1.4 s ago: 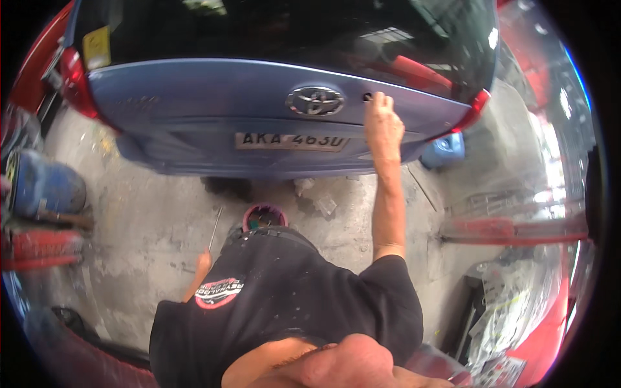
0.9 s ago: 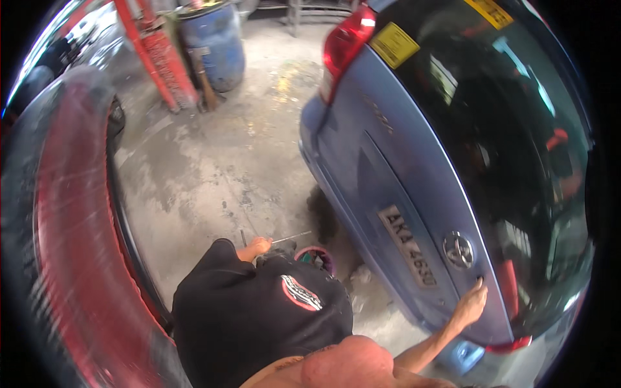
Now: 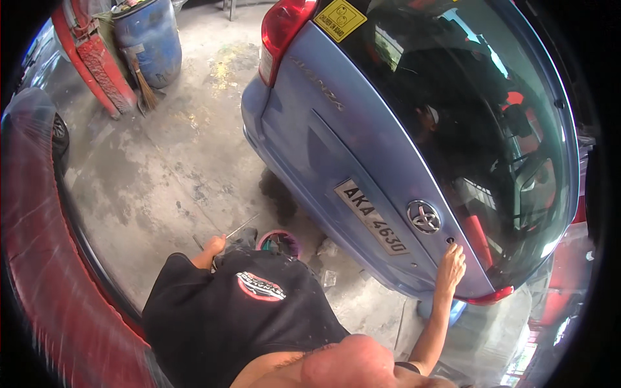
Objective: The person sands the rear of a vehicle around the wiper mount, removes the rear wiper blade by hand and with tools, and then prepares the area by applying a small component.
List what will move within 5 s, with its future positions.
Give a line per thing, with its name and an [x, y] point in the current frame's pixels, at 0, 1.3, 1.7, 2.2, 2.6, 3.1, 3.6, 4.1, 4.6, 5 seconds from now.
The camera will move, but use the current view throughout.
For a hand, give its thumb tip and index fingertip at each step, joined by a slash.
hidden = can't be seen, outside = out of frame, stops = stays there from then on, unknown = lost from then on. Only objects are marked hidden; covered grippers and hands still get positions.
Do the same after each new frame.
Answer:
metal T-handle socket wrench: [231, 234] [225, 223] [213, 239] [145, 267] [200, 240] [202, 236] [216, 249] [228, 260] [180, 227] [189, 235]
left hand: [225, 235]/[218, 242] [216, 222]/[209, 228] [204, 240]/[196, 247] [176, 271]/[167, 267] [200, 244]/[191, 243] [210, 263]/[208, 258] [168, 246]/[169, 242] [212, 253]/[212, 251] [189, 250]/[189, 247] [183, 253]/[182, 248]
right hand: [453, 252]/[453, 251] [452, 242]/[450, 250] [450, 232]/[449, 239] [339, 275]/[337, 278] [222, 354]/[223, 355] [290, 258]/[288, 262] [266, 297]/[266, 302] [257, 299]/[258, 303] stops

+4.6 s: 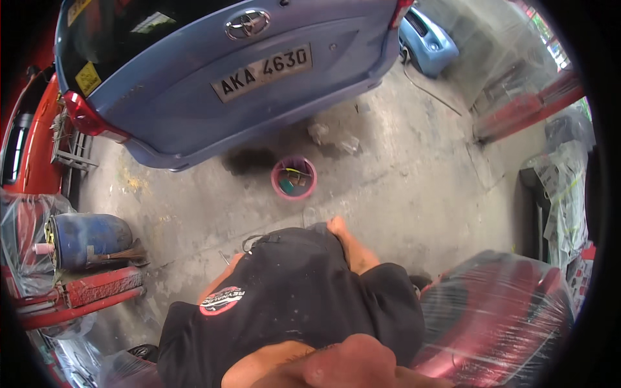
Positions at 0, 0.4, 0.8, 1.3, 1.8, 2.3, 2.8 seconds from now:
metal T-handle socket wrench: [228, 259] [238, 254] [247, 251] [259, 245] [251, 250] [235, 266] [245, 278]
left hand: [251, 262]/[250, 260] [252, 268]/[250, 267] [255, 257]/[251, 256] [254, 254]/[249, 253] [249, 258]/[243, 259] [239, 273]/[239, 276] [255, 286]/[257, 288]
right hand: [326, 221]/[332, 223] [324, 223]/[329, 225] [327, 222]/[331, 224] [327, 228]/[332, 231] [316, 237]/[322, 239] [299, 217]/[307, 218] [260, 207]/[267, 205]

